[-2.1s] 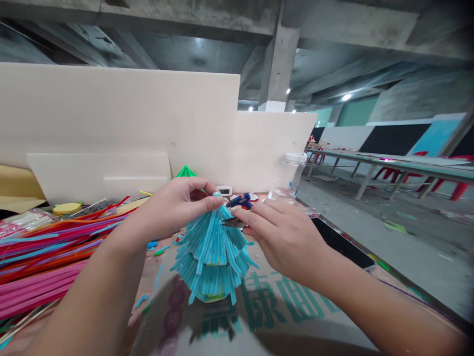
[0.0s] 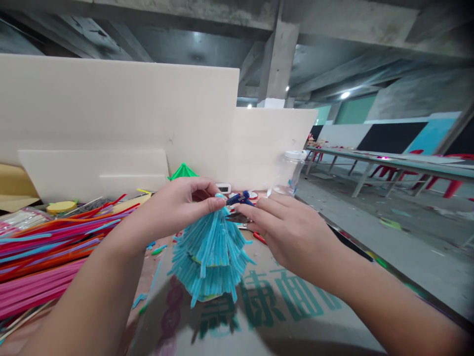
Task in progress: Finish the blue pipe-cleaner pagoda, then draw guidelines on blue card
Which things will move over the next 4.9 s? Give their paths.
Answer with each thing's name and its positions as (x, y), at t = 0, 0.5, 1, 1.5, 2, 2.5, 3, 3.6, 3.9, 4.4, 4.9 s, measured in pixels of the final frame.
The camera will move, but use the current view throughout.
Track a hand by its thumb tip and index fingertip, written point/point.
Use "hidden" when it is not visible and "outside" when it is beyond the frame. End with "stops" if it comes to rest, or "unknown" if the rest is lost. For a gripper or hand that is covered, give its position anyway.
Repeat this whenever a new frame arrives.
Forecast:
small metal thread snips: (238, 219) (234, 225) (239, 222) (236, 230) (240, 225) (237, 230) stops
right hand: (252, 222)/(236, 211) (245, 227)/(233, 217) (253, 224)/(237, 213) (248, 231)/(234, 221) (251, 229)/(238, 220) (250, 230)/(235, 222) (251, 231)/(236, 222) (253, 229)/(237, 223) (251, 231)/(235, 222) (250, 233)/(237, 227) (251, 231)/(237, 222)

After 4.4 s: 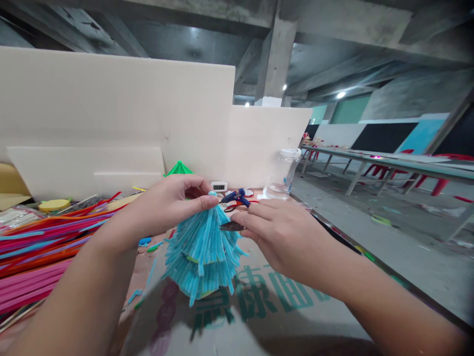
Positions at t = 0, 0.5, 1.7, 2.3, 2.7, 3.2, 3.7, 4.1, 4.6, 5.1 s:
blue pipe-cleaner pagoda: (206, 248) (205, 247) (212, 245) (211, 246) (206, 236) (204, 237) (204, 237) (205, 236) stops
small metal thread snips: (233, 226) (232, 225) (242, 205) (240, 210) (242, 206) (238, 210) (240, 206) (240, 222) (250, 247) (250, 247)
left hand: (223, 201)/(210, 207) (222, 200)/(210, 206) (221, 211)/(219, 202) (219, 198)/(217, 204) (216, 188)/(214, 196) (215, 191)/(213, 192) (211, 186)/(211, 194) (211, 187)/(208, 189) (211, 184)/(210, 189) (216, 186)/(215, 191)
right hand: (243, 229)/(231, 223) (244, 227)/(231, 218) (255, 208)/(243, 199) (252, 213)/(237, 201) (254, 207)/(241, 195) (247, 214)/(235, 201) (252, 208)/(239, 200) (250, 225)/(239, 222) (231, 224)/(235, 219) (228, 231)/(234, 236)

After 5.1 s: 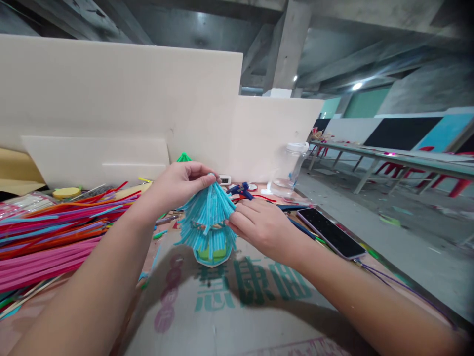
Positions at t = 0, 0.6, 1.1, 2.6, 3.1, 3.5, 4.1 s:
blue pipe-cleaner pagoda: (210, 223) (208, 219) (205, 222) (207, 224) (210, 218) (208, 212) (204, 191)
left hand: (219, 177)/(217, 182) (217, 175)/(214, 181) (212, 175)/(212, 180) (217, 177)/(213, 182) (214, 172)/(211, 177) (208, 167)/(205, 171) (198, 146)/(193, 149)
right hand: (229, 222)/(236, 227) (219, 232)/(230, 230) (237, 211)/(241, 214) (227, 218)/(233, 223) (233, 208)/(237, 205) (232, 213)/(242, 228) (229, 200)/(226, 219)

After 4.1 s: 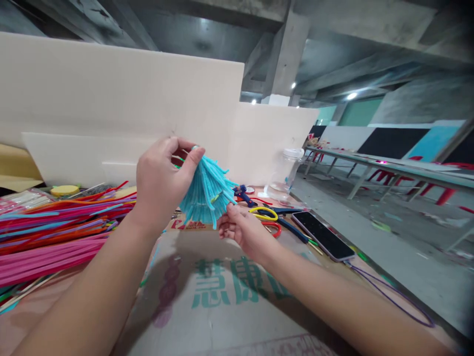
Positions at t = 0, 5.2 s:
blue pipe-cleaner pagoda: (205, 192) (204, 211)
black smartphone in a lilac case: (322, 235) (314, 243)
left hand: (201, 150)/(196, 152) (198, 170)/(195, 172)
right hand: (228, 201)/(225, 220) (317, 257)/(312, 233)

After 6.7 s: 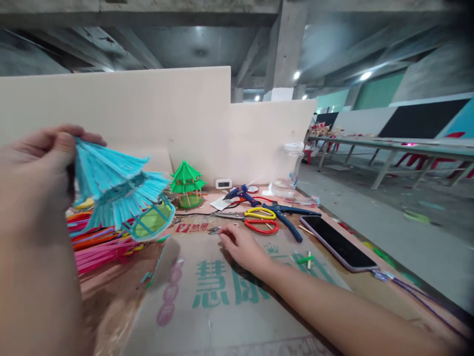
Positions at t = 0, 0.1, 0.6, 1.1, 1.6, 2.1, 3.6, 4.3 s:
blue pipe-cleaner pagoda: (122, 191) (154, 196) (204, 198) (183, 207) (172, 200) (177, 201) (187, 216) (192, 215)
small metal thread snips: (216, 230) (216, 230) (216, 230) (226, 212) (241, 184) (221, 209) (220, 212) (241, 196)
left hand: (95, 136)/(101, 136) (129, 144)/(132, 144) (201, 155)/(205, 156) (175, 154)/(179, 156) (163, 151)/(170, 152) (168, 156)/(177, 157) (173, 157)/(176, 157) (188, 166)/(193, 167)
right hand: (221, 235)/(218, 238) (222, 233)/(219, 235) (239, 190)/(237, 195) (222, 237)/(218, 233) (240, 191)/(244, 200) (228, 216)/(219, 215) (226, 224)/(224, 211) (242, 201)/(245, 209)

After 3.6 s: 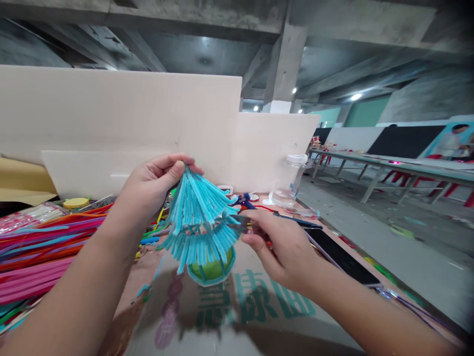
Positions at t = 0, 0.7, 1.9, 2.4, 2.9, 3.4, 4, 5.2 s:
blue pipe-cleaner pagoda: (201, 225) (204, 224) (191, 213) (187, 213) (183, 217) stops
small metal thread snips: (243, 224) (260, 208) (256, 215) (242, 212) (225, 235) (223, 236) (223, 237) (227, 231)
left hand: (192, 162)/(193, 163) (203, 172)/(207, 173) (182, 162)/(186, 162) (182, 165)/(184, 164) (179, 160)/(180, 156) (179, 160)/(178, 160) (178, 160)/(179, 159) (175, 158)/(178, 159)
right hand: (243, 236)/(239, 222) (255, 212)/(258, 220) (239, 217)/(240, 222) (249, 212)/(242, 210) (235, 245)/(233, 227) (236, 244)/(232, 227) (236, 245)/(232, 228) (237, 239)/(236, 223)

